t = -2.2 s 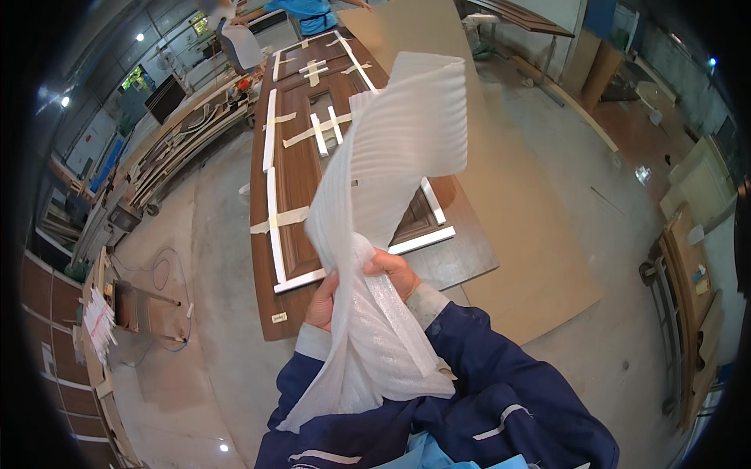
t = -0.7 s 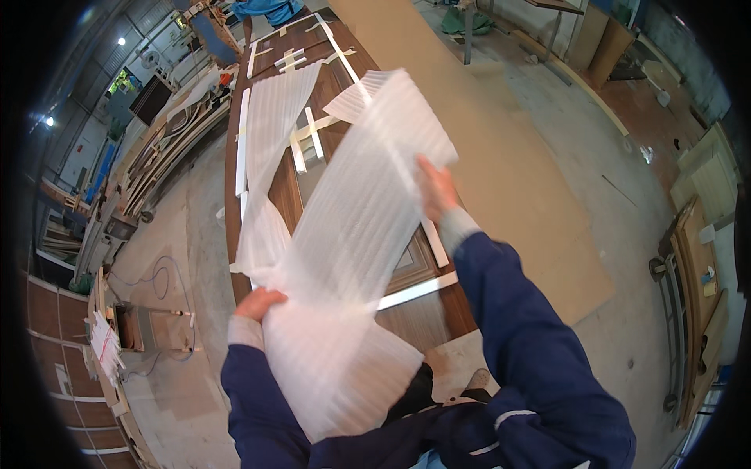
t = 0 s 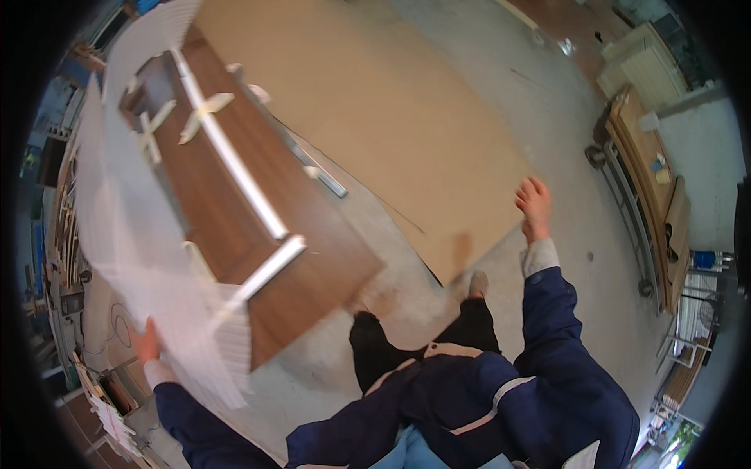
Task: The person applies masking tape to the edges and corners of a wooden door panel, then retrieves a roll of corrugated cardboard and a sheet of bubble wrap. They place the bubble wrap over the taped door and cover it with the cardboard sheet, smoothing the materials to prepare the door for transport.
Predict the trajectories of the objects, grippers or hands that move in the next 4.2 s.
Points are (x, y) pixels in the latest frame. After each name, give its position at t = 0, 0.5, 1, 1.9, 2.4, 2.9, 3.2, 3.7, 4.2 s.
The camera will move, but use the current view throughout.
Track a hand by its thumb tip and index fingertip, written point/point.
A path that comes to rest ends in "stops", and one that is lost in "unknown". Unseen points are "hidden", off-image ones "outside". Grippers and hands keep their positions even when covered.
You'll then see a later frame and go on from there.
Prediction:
white foam wrap sheet: (135, 234) (149, 198) stops
corrugated cardboard sheet: (370, 106) (370, 106) (370, 106) (402, 151) (396, 135) (423, 85) (450, 85) (489, 85) (494, 65)
taped wooden door panel: (188, 152) (188, 152) (188, 152) (188, 152) (188, 152) (188, 152) (188, 152) (188, 152) (161, 137)
left hand: (147, 320)/(128, 327) (397, 395)/(380, 399) (443, 328)/(419, 322) (436, 305)/(414, 294) (433, 315)/(408, 309) (464, 251)/(462, 248) (492, 283)/(485, 274) (332, 354)/(345, 328) (252, 330)/(265, 307)
right hand: (522, 180)/(523, 178) (494, 267)/(495, 271) (443, 205)/(443, 212) (430, 205)/(437, 202) (435, 202)/(433, 205) (507, 230)/(499, 230) (560, 189)/(546, 185) (635, 168)/(627, 157) (669, 186)/(663, 184)

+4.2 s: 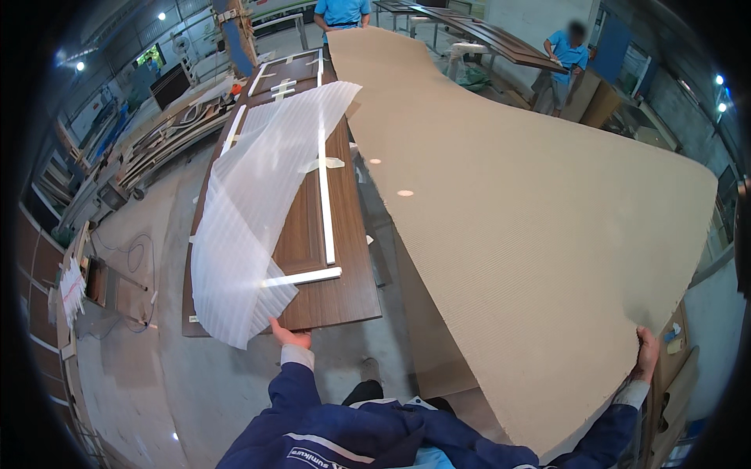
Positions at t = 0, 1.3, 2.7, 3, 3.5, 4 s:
corrugated cardboard sheet: (516, 217) (466, 241) (493, 246) (474, 251) (454, 283) (437, 287)
taped wooden door panel: (282, 158) (288, 161) (298, 171) (300, 167) (296, 173) (290, 175)
left hand: (265, 315)/(282, 312) (327, 329)/(347, 334) (268, 311)/(284, 309) stops
right hand: (641, 328)/(636, 327) (562, 346)/(561, 341) (597, 319)/(593, 315) (568, 324)/(564, 321) (482, 352)/(483, 346) (389, 390)/(391, 382)

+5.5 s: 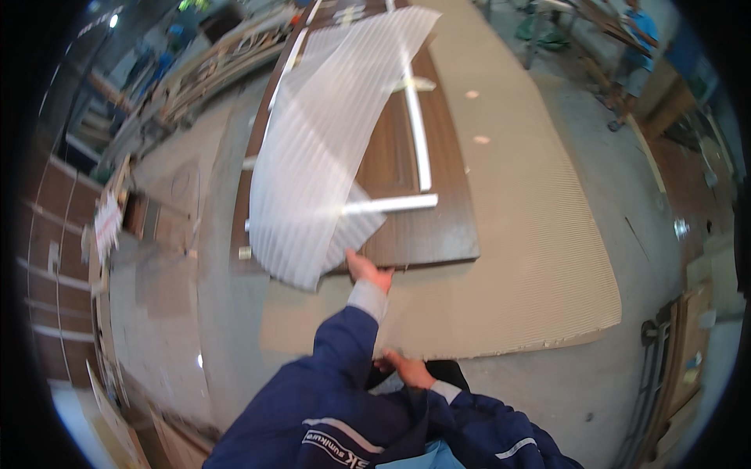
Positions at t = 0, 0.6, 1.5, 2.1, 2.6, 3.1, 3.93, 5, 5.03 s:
corrugated cardboard sheet: (505, 193) (504, 210) (456, 152) (466, 137) (463, 126) (450, 120) (460, 149) (326, 305) (328, 304)
taped wooden door panel: (352, 100) (356, 110) (345, 123) (341, 103) (340, 100) (341, 108) (349, 109) (367, 101) (367, 101)
left hand: (346, 247)/(364, 243) (290, 298)/(268, 298) (302, 297)/(303, 305) (298, 300)/(299, 305) (294, 297)/(294, 301) (293, 299)/(293, 301) (271, 305)/(273, 310) (294, 306)/(299, 311) (297, 306)/(301, 312)
right hand: (387, 351)/(381, 355) (409, 348)/(405, 353) (434, 230)/(417, 223) (433, 230)/(413, 223) (432, 228)/(412, 221) (438, 227)/(419, 219) (434, 231)/(414, 225) (456, 223)/(435, 227) (456, 222)/(436, 227)

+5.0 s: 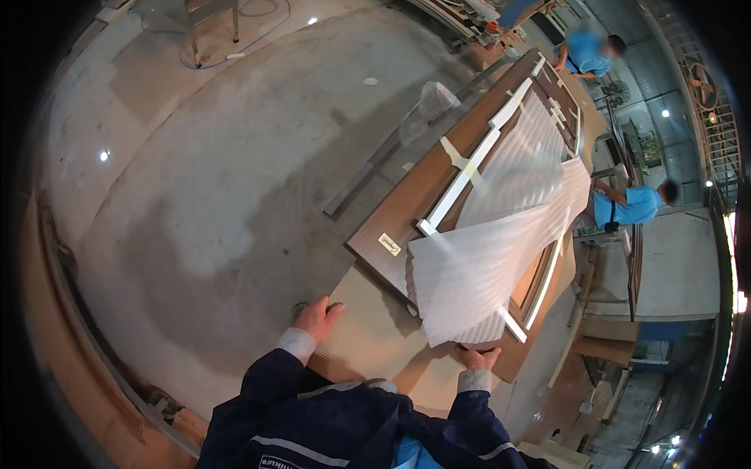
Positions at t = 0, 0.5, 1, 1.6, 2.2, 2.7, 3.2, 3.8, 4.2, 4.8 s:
white foam wrap sheet: (510, 246) (510, 246) (510, 246) (510, 246) (510, 246) (531, 244) (553, 287) (555, 365) stops
corrugated cardboard sheet: (381, 334) (385, 335) (380, 334) (379, 337) (381, 351) (540, 338) (527, 329) (438, 382) (447, 377) (509, 362)
taped wooden door panel: (514, 188) (507, 185) (510, 184) (508, 183) (506, 199) (548, 229) stops
left hand: (342, 308)/(330, 307) (349, 306)/(333, 307) (345, 306)/(331, 302) (342, 302)/(327, 295) (336, 302)/(325, 301) (328, 291)/(316, 288) (305, 275)/(288, 269) (290, 270)/(271, 248) (283, 280)/(258, 262) (446, 418)/(440, 408)
right hand: (504, 347)/(482, 331) (499, 344)/(478, 326) (498, 346)/(476, 329) (499, 344)/(478, 326) (492, 345)/(477, 327) (512, 283)/(501, 296) (531, 308)/(527, 307) (519, 389)/(519, 397) (533, 402)/(528, 403) (521, 395)/(516, 392)

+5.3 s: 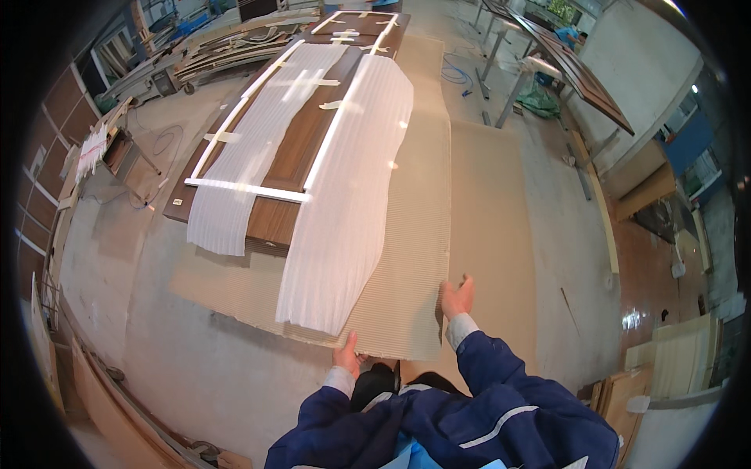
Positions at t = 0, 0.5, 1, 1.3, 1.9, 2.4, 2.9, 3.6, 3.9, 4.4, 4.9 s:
white foam wrap sheet: (352, 176) (344, 180) (355, 149) (373, 109) (394, 113) (381, 120) (379, 150) (383, 135) (385, 112) (382, 121) (382, 159)
corrugated cardboard sheet: (411, 211) (414, 179) (414, 85) stops
taped wooden door panel: (311, 100) (311, 100) (311, 100) (311, 100) (311, 100) (311, 100) (311, 100) (311, 100) (311, 100) (304, 114) (311, 100)
left hand: (352, 331)/(353, 329) (352, 335)/(355, 337) (337, 333)/(314, 333) (287, 298)/(293, 297) (370, 319)/(372, 326) (292, 339)/(291, 337) (277, 316)/(274, 312) (276, 312)/(273, 313) (277, 325)/(274, 324) (284, 325)/(284, 326) (277, 268)/(285, 268)
right hand: (445, 278)/(458, 274) (399, 202)/(407, 215) (377, 97)/(394, 90) (379, 104)/(392, 98) (392, 118)/(398, 103) (397, 112)/(409, 101) (420, 92)/(432, 90) (450, 127)/(461, 129) (387, 118)/(390, 106) (377, 120)/(380, 106) (376, 123)/(381, 105)

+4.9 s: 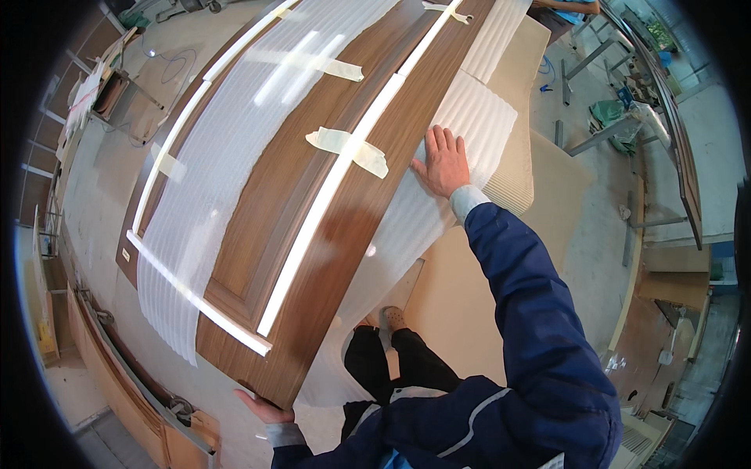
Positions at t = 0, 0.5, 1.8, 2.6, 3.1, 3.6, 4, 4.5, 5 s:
white foam wrap sheet: (405, 223) (407, 226) (392, 212) (404, 211) (405, 211) (401, 222) (400, 225) (390, 244) (371, 290)
corrugated cardboard sheet: (514, 164) (514, 164) (514, 164) (514, 164) (514, 164) (514, 164) (514, 164) (485, 173) (470, 212)
taped wooden door panel: (287, 129) (299, 112) (301, 107) (302, 108) (302, 109) (306, 109) (303, 111) (274, 146) (252, 192)
left hand: (236, 385)/(249, 364) (235, 382)/(249, 364) (233, 382)/(225, 385) unknown
right hand: (414, 161)/(431, 129) (413, 156)/(417, 134) (382, 142)/(380, 133) (394, 147)/(392, 132) (411, 157)/(418, 136) (410, 142)/(411, 126) (413, 152)/(432, 124) (519, 204)/(517, 204) (449, 275)/(455, 265)

